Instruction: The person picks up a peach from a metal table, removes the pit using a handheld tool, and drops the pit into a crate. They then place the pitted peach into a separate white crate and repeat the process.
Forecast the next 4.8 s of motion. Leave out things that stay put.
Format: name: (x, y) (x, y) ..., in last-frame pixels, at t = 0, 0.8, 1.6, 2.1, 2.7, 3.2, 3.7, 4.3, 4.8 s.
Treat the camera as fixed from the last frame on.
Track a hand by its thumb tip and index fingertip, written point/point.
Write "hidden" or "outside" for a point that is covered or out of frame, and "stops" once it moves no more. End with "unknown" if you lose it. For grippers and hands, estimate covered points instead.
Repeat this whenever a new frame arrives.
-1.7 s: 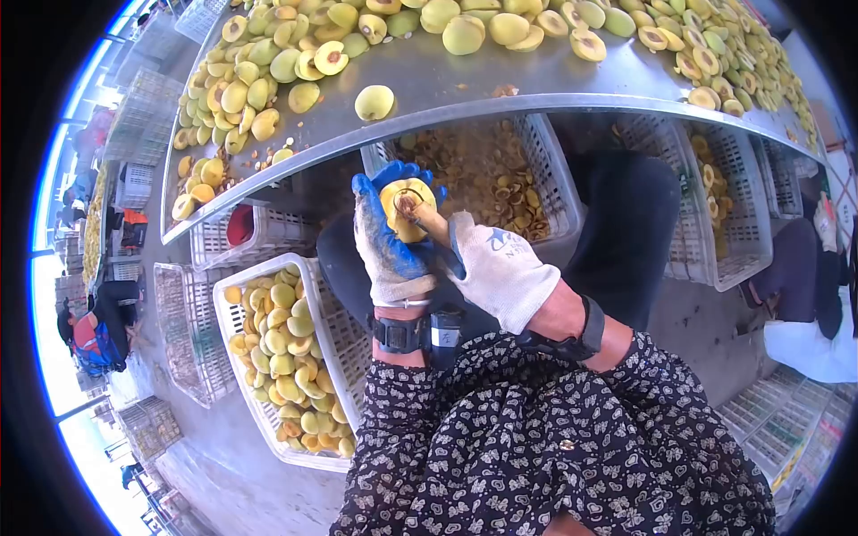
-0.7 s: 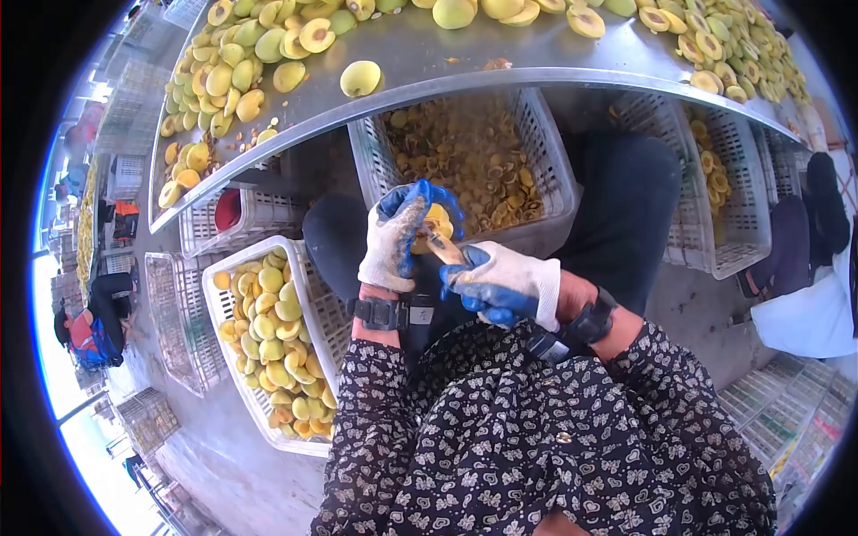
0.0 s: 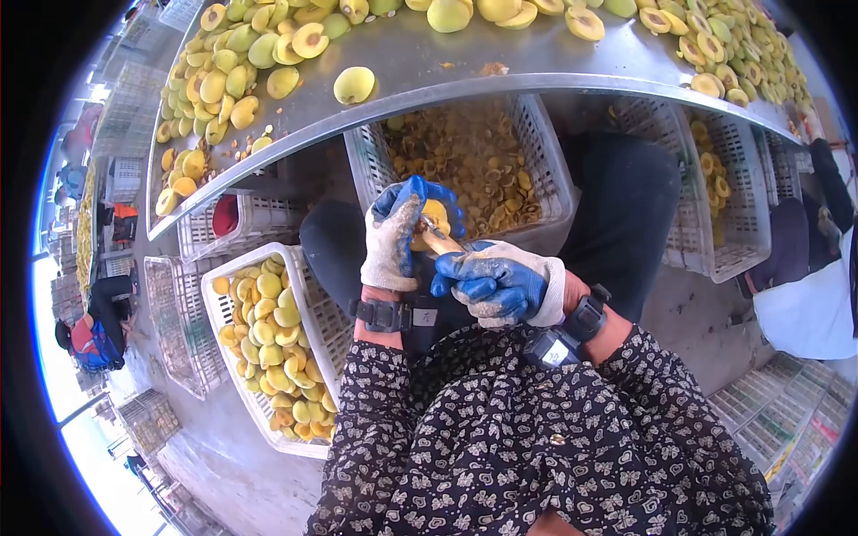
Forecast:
wooden-handled pitting tool: (442, 243) (429, 231) (499, 220) (496, 217) (497, 199) (407, 198) (425, 225) (430, 236) (437, 225)
yellow peach half: (430, 221) (428, 206) (211, 310) hidden hidden hidden hidden hidden hidden
yellow peach half: (283, 82) (283, 82) (283, 82) (282, 81) (265, 120) (377, 190) (407, 205) (415, 213) (427, 209)
left hand: (416, 187)/(439, 197) (402, 177)/(423, 176) (190, 305)/(193, 297) (278, 80)/(255, 80) (229, 125)/(264, 97) (317, 174)/(368, 144) (360, 174)/(402, 173) (391, 175)/(412, 185) (411, 172)/(426, 181)
right hand: (459, 262)/(459, 275) (451, 245)/(444, 267) (502, 238)/(515, 229) (503, 242)/(514, 234) (499, 224)/(511, 219) (421, 237)/(434, 212) (441, 262)/(455, 246) (433, 272)/(438, 272) (451, 247)/(447, 271)

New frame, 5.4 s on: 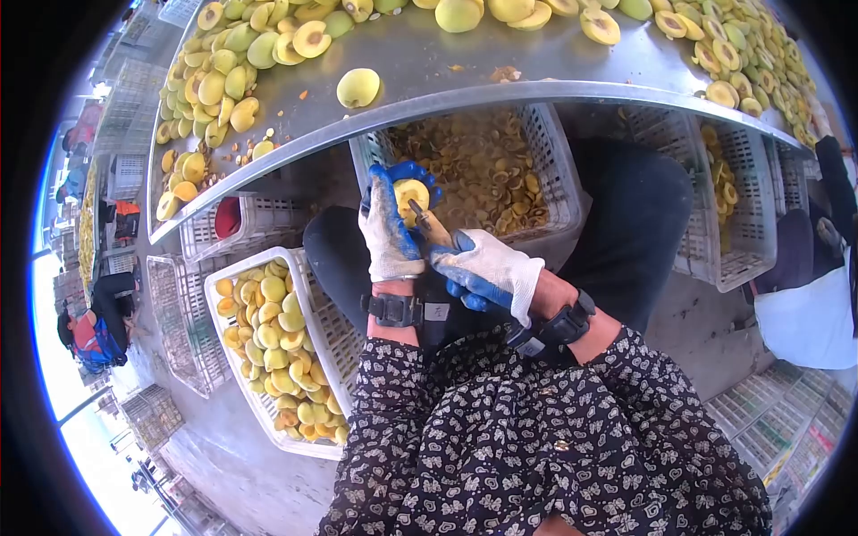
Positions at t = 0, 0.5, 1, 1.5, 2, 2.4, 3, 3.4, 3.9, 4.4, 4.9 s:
wooden-handled pitting tool: (433, 229) (432, 224) (489, 212) (481, 216) (491, 210) (468, 114) (443, 232) (436, 242) (432, 244) (429, 241) (454, 264)
yellow peach half: (410, 200) (421, 195) (224, 302) hidden hidden hidden hidden hidden hidden hidden hidden
yellow peach half: (311, 39) (311, 39) (311, 39) (311, 39) (313, 46) (381, 155) (386, 220) (407, 222) (410, 228) (408, 222) (433, 238)
left hand: (376, 174)/(406, 169) (384, 171)/(409, 166) (196, 304)/(202, 289) (218, 119)/(215, 111) (317, 46)/(305, 28) (385, 150)/(374, 122) (318, 207)/(371, 171) (337, 193)/(398, 172) (348, 186)/(401, 184) (352, 184)/(400, 183) (415, 172)/(448, 195)
right hand: (429, 255)/(438, 270) (461, 240)/(445, 268) (489, 235)/(494, 240) (482, 242)/(488, 241) (491, 238)/(495, 239) (449, 152)/(469, 153) (452, 272)/(471, 252) (467, 272)/(471, 261) (455, 271)/(463, 260) (446, 271)/(459, 260) (458, 297)/(463, 301)

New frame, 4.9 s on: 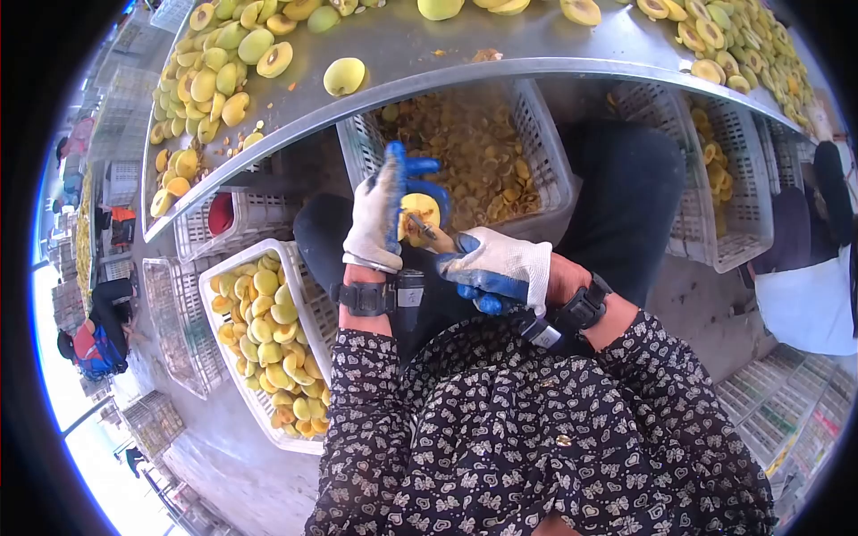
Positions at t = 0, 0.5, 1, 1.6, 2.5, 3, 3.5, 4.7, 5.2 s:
wooden-handled pitting tool: (438, 240) (438, 236) (459, 180) (494, 200) (487, 201) (459, 161) (396, 196) (425, 240) (422, 240)
yellow peach half: (418, 216) (432, 211) (385, 189) hidden hidden hidden hidden hidden hidden
yellow peach half: (275, 59) (275, 59) (275, 59) (275, 59) (288, 62) (283, 154) (364, 183) (410, 218) (416, 213)
left hand: (398, 149)/(431, 172) (415, 162)/(439, 171) (335, 164)/(370, 148) (189, 297)/(190, 294) (296, 64)/(276, 54) (244, 150)/(278, 113) (307, 176)/(352, 141) (388, 173)/(416, 184) (402, 166)/(419, 180)
right hand: (444, 272)/(450, 278) (450, 252)/(449, 275) (471, 202)/(468, 211) (496, 221)/(506, 213) (493, 219)/(491, 204) (458, 198)/(472, 197) (424, 230)/(427, 210) (432, 263)/(436, 276) (447, 253)/(436, 284)

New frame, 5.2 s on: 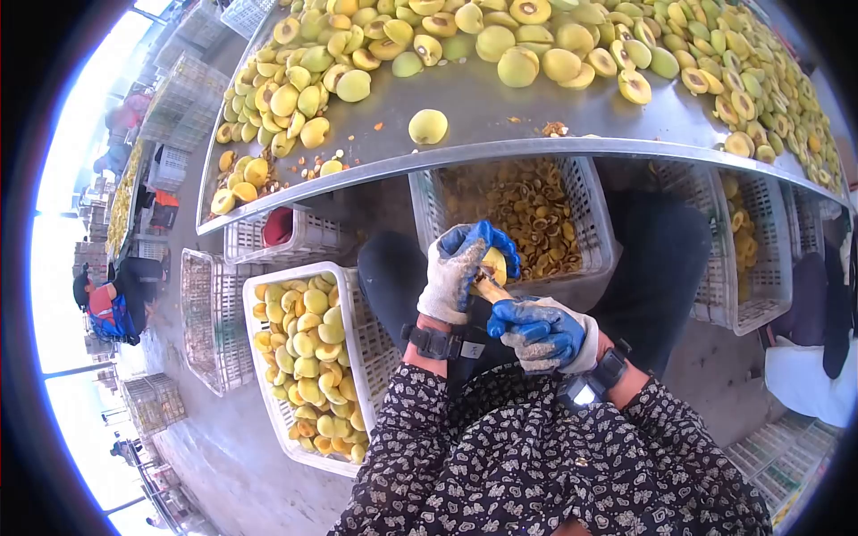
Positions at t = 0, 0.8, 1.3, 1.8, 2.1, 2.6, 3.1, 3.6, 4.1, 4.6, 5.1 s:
wooden-handled pitting tool: (492, 291) (537, 273) (536, 269) (543, 272) (542, 265) (507, 227) (473, 258) (484, 280) (490, 289) (497, 287) (522, 248)
yellow peach half: (491, 267) (302, 311) hidden hidden hidden hidden hidden hidden hidden hidden hidden
yellow-green peach half: (354, 86) (354, 86) (354, 86) (355, 84) (346, 84) (397, 206) (448, 237) (470, 253) (477, 261) (502, 273) (392, 237)
left hand: (485, 225)/(495, 238) (262, 307)/(276, 294) (223, 291)/(227, 287) (365, 79)/(339, 68) (357, 78)/(348, 72) (351, 194)/(395, 166) (409, 221)/(443, 201) (452, 227)/(473, 228) (464, 229)/(484, 237) (513, 245)/(516, 252) (345, 227)/(382, 207)
right hand: (511, 305)/(500, 330) (542, 293)/(551, 277) (540, 291)/(547, 271) (546, 289)/(550, 283) (548, 285)/(543, 265) (513, 268)/(522, 263) (481, 297)/(495, 284) (482, 315)/(498, 310) (494, 310)/(492, 321) (515, 299)/(500, 321) (521, 282)/(521, 281)

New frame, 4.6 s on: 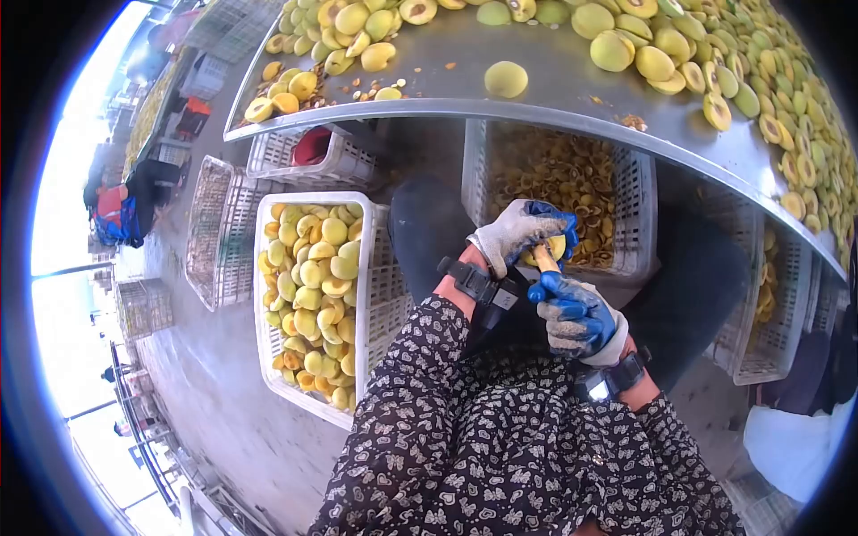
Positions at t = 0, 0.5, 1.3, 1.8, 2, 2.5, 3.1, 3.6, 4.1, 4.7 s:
wooden-handled pitting tool: (546, 260) (574, 228) (583, 239) (587, 263) (592, 252) (589, 249) (556, 183) (546, 221) (547, 223) (571, 214)
yellow-green peach half: (546, 248) (443, 178) hidden hidden hidden hidden hidden hidden hidden hidden
yellow-green peach half: (493, 13) (493, 13) (493, 13) (493, 13) (500, 12) (450, 36) (514, 150) (533, 190) (535, 195) (540, 209)
left hand: (569, 221)/(568, 230) (396, 154)/(442, 143) (293, 193)/(287, 191) (496, 12)/(483, 3) (517, 23)/(504, 3) (467, 26)/(465, 19) (472, 111)/(530, 106) (507, 140)/(550, 156) (515, 157)/(546, 170) (539, 179)/(552, 166)
right hand: (559, 278)/(541, 296) (565, 262)/(563, 261) (583, 264)/(594, 259) (590, 281)/(592, 271) (595, 272)/(589, 254) (588, 270)/(591, 268) (555, 229)/(572, 206) (541, 260)/(563, 249) (552, 264)/(559, 258) (558, 237)/(560, 244)

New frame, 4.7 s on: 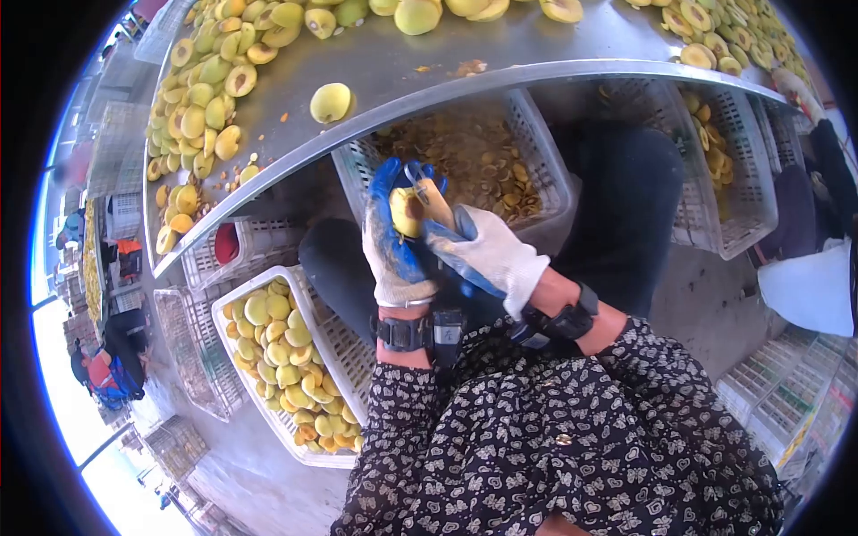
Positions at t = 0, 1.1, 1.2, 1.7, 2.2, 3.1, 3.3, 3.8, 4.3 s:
wooden-handled pitting tool: (434, 202) (443, 241) (443, 245) (441, 241) (421, 257) (479, 212) (487, 200) (493, 191) (423, 213)
yellow-green peach half: (406, 212) (421, 220) (424, 223) (417, 220) (418, 225) hidden hidden hidden hidden
yellow-green peach half: (417, 15) (417, 15) (417, 15) (417, 15) (417, 15) (417, 15) (417, 15) (373, 41) (375, 199)
left hand: (381, 191)/(395, 167) (382, 196)/(415, 182) (386, 194)/(419, 188) (382, 195)/(410, 198) (392, 184)/(422, 199) (233, 210)/(223, 201) (366, 36)/(340, 30) (353, 25)/(373, 18) (317, 187)/(363, 148)
right hand: (429, 232)/(440, 236) (457, 284)/(472, 263) (458, 287)/(472, 269) (451, 267)/(464, 256) (443, 276)/(440, 295) (491, 234)/(495, 217) (496, 221)/(499, 219) (490, 218)/(498, 219) (443, 251)/(453, 221)

